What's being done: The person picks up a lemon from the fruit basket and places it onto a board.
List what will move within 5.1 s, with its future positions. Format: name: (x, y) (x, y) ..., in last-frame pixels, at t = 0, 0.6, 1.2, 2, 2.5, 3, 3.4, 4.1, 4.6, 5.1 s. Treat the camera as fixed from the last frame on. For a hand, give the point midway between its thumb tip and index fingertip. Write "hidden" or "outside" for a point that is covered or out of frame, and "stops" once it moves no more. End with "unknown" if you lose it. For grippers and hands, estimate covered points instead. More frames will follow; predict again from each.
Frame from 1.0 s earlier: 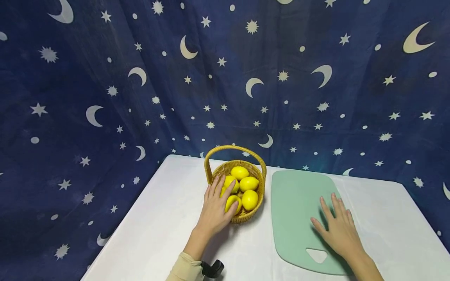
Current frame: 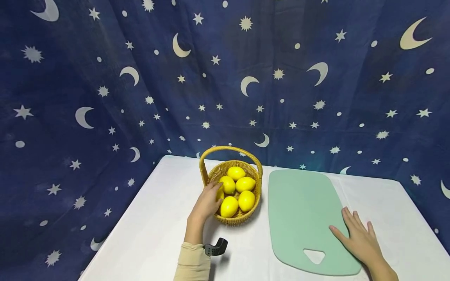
yellow lemon: (219, 194) (220, 194) (221, 196) (221, 195) (221, 194) (229, 190) (240, 197) (263, 202) (278, 203) (285, 207)
left hand: (223, 191) (223, 191) (220, 195) (221, 194) (222, 192) (232, 191) (244, 196) (269, 201) (283, 203) (289, 206)

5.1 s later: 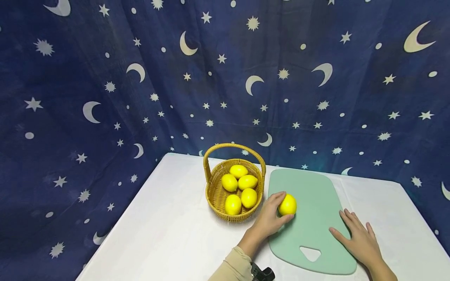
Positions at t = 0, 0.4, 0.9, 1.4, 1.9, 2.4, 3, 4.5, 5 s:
yellow lemon: (288, 205) (279, 201) (277, 200) stops
left hand: (291, 204) (282, 200) (279, 199) (277, 198) (277, 198) (276, 198) (283, 197) (240, 200) (241, 204)

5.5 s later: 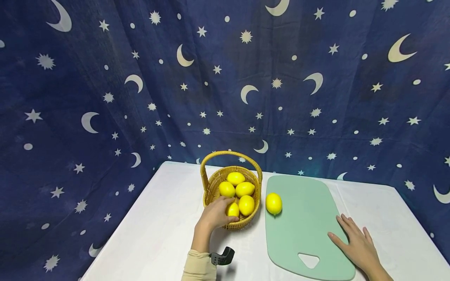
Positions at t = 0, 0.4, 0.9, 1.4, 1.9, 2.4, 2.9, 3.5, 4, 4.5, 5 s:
yellow lemon: (232, 211) (232, 209) (238, 206) (267, 212) (283, 226) (279, 229) (277, 227) (276, 225) (277, 225) (271, 227) (271, 227)
left hand: (238, 210) (238, 210) (244, 206) (272, 213) (288, 226) (284, 230) (280, 229) (279, 227) (281, 227) (264, 205) (244, 199)

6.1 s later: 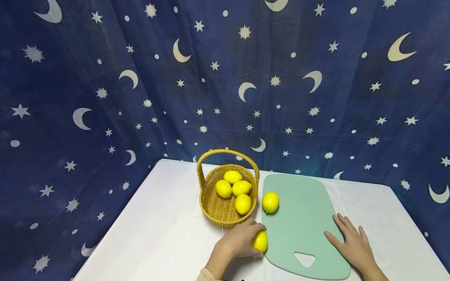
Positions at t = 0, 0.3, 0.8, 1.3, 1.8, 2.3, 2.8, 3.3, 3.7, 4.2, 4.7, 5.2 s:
yellow lemon: (259, 241) (265, 237) (268, 228) (270, 228) (270, 228) (275, 230) (283, 240) stops
yellow lemon: (224, 188) (224, 188) (224, 188) (224, 188) (224, 188) (224, 188) (224, 188) (224, 188) (223, 190) (225, 191) (249, 199) (281, 204)
left hand: (266, 245) (271, 238) (271, 229) (271, 228) (271, 227) (271, 226) (238, 201) (228, 191) (226, 191) (227, 191) (253, 199) (285, 204)

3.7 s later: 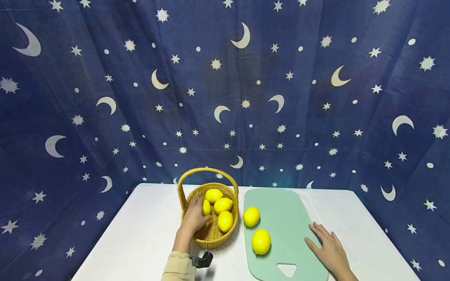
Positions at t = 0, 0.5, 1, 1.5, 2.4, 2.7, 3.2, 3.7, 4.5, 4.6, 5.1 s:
yellow lemon: (205, 208) (207, 208) (229, 210) (259, 212) (268, 216) (269, 216) (279, 221) stops
yellow lemon: (225, 221) (225, 221) (225, 221) (225, 221) (225, 221) (225, 221) (225, 221) (225, 223) (249, 235) (249, 237) (253, 242)
left hand: (208, 208) (208, 207) (234, 211) (264, 213) (272, 217) (272, 216) (231, 213) (229, 224) (254, 233) (254, 235) (257, 241)

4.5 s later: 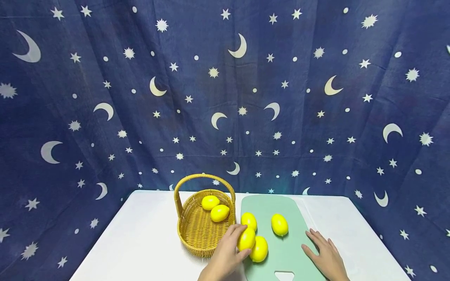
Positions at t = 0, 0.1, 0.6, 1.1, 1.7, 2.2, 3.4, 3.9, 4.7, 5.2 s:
yellow lemon: (246, 240) (247, 242) (250, 247) (256, 241) stops
yellow lemon: (219, 213) (219, 213) (219, 213) (219, 213) (221, 212) (222, 214) (239, 259) (252, 250) (258, 248) (258, 248)
left hand: (251, 239) (251, 241) (254, 247) (249, 236) (220, 215) (222, 216) (242, 262) (253, 251) (221, 210) (213, 205)

